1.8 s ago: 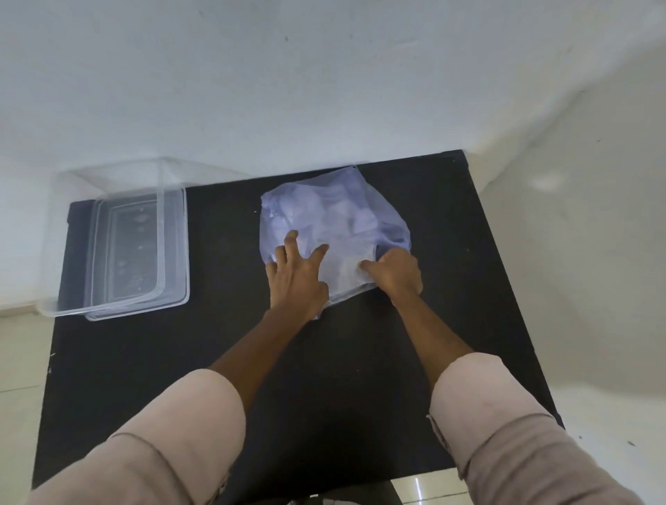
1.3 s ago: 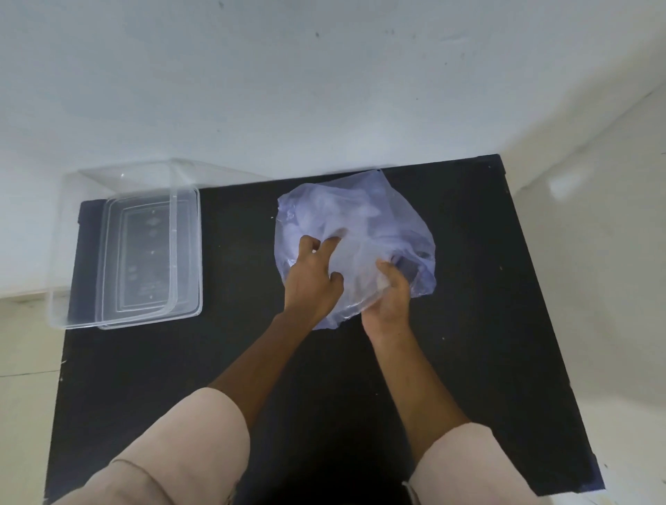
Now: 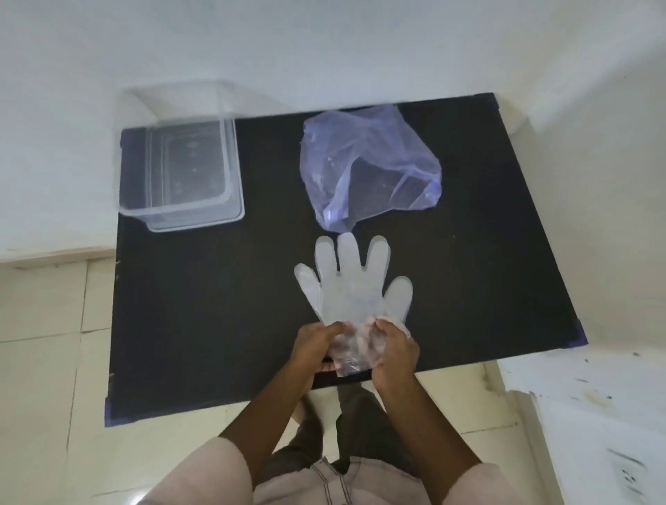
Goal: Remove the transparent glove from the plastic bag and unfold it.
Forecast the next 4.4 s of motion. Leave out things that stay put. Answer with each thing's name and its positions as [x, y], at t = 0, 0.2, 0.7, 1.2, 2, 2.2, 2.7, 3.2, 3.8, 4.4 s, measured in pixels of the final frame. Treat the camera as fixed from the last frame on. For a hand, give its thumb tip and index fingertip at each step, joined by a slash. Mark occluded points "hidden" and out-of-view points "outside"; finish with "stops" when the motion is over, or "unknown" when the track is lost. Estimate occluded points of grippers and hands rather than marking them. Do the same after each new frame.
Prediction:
transparent plastic glove: [352, 295] [325, 310] [301, 310] [302, 311] [300, 303] [299, 302] [287, 312] stops
transparent plastic glove: hidden hidden hidden hidden hidden [284, 355] [286, 356] [287, 366] [280, 364] [281, 342]
left hand: [348, 326]/[346, 333] [313, 337]/[312, 339] [272, 366]/[280, 365] [272, 363]/[277, 361] [275, 345]/[278, 360] [271, 349]/[274, 364] [258, 355]/[252, 368] [280, 349]/[266, 315] [279, 315]/[278, 311] [314, 411]/[300, 362]
right hand: [374, 321]/[377, 321] [351, 336]/[356, 334] [316, 366]/[314, 345] [317, 369]/[316, 345] [286, 343]/[295, 349] [290, 339]/[297, 345] [303, 322]/[307, 327] [302, 315]/[307, 319] [277, 342]/[305, 314] [300, 329]/[310, 323]

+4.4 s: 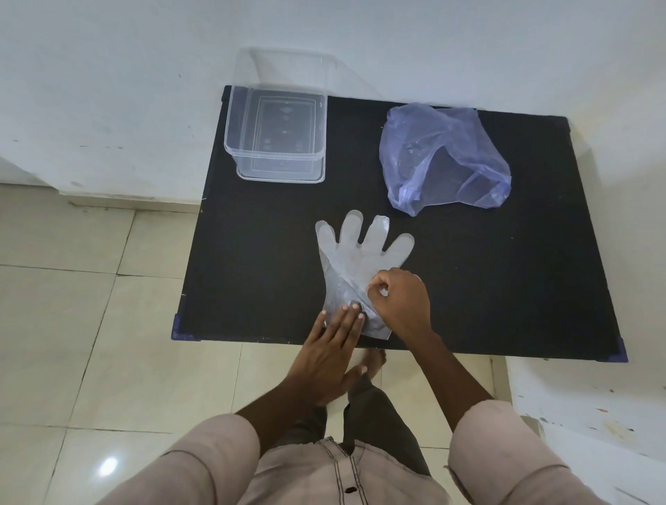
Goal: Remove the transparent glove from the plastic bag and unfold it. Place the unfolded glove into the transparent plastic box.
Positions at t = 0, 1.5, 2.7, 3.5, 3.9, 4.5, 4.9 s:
transparent plastic glove: [359, 264] [421, 189] [548, 143] [545, 136] [540, 133] [427, 97] [332, 83]
transparent plastic glove: [346, 294] [363, 277] stops
left hand: [368, 361]/[359, 316] [361, 358]/[358, 309] [564, 44]/[550, 46] [535, 41]/[523, 45] [516, 53]/[499, 56] [410, 13]/[404, 22] outside
right hand: [372, 281]/[379, 280] [462, 153]/[461, 166] [612, 64]/[617, 44] [642, 51]/[626, 55] [629, 51]/[627, 53] [498, 72]/[501, 53] [414, 34]/[406, 47]

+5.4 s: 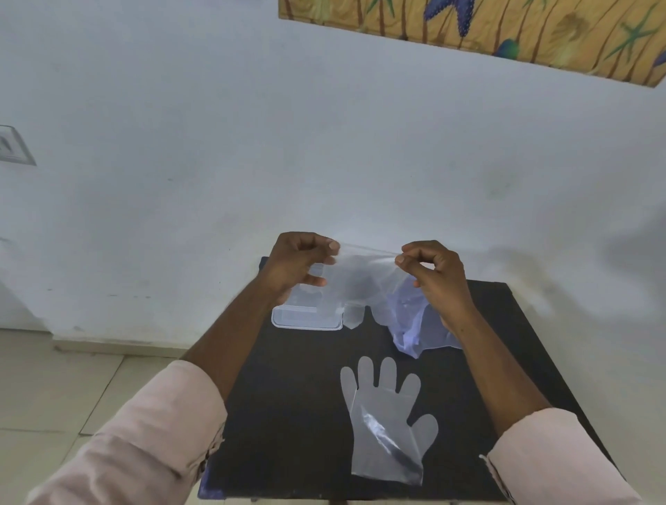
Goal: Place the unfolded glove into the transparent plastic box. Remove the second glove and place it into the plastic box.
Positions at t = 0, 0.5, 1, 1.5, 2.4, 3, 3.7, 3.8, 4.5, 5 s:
transparent plastic glove: [359, 279] [334, 282] [329, 269] [319, 213] [310, 271] [307, 284] stops
left hand: [335, 247]/[337, 251] [319, 235]/[322, 239] [313, 222]/[313, 223] [303, 177]/[305, 179] [303, 272]/[300, 275] [295, 308]/[294, 306] [324, 260]/[326, 258] [337, 267]/[340, 264] [367, 392]/[373, 391] [346, 478]/[345, 455]
right hand: [400, 258]/[402, 260] [378, 248]/[379, 249] [360, 229]/[359, 232] [348, 188]/[346, 193] [316, 272]/[319, 276] [324, 306]/[320, 307] [339, 262]/[340, 257] [351, 267]/[349, 265] [412, 404]/[414, 411] [406, 455]/[411, 464]

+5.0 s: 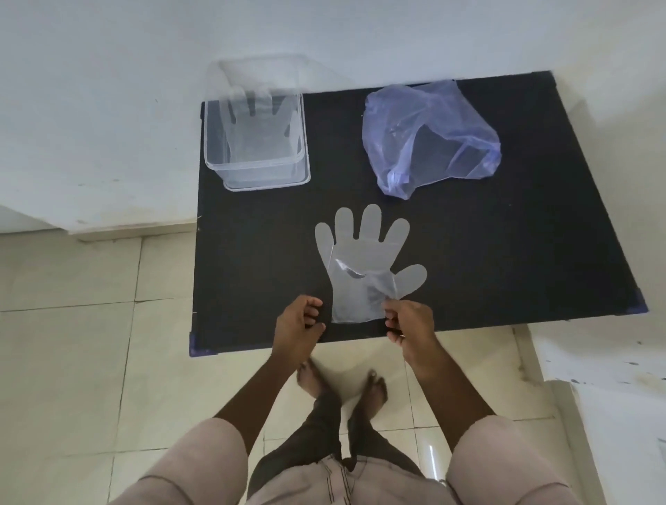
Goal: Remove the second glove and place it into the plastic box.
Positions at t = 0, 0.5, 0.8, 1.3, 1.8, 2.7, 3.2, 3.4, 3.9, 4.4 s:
transparent plastic glove: [363, 268] [370, 266] [371, 264] [374, 268] [381, 275] [326, 216] [282, 127] [260, 98] [245, 40] [270, 126]
left hand: [321, 329]/[320, 310] [372, 340]/[350, 299] [360, 311]/[357, 302] [354, 292]/[352, 289] [361, 269]/[363, 263] [283, 144]/[291, 153] [208, 33]/[221, 40] outside outside [232, 114]/[232, 125]
right hand: [382, 304]/[386, 312] [390, 288]/[385, 296] [396, 286]/[389, 294] [407, 312]/[420, 284] [413, 276]/[411, 274] [355, 161]/[349, 160] [286, 36]/[278, 31] outside outside [255, 106]/[255, 111]

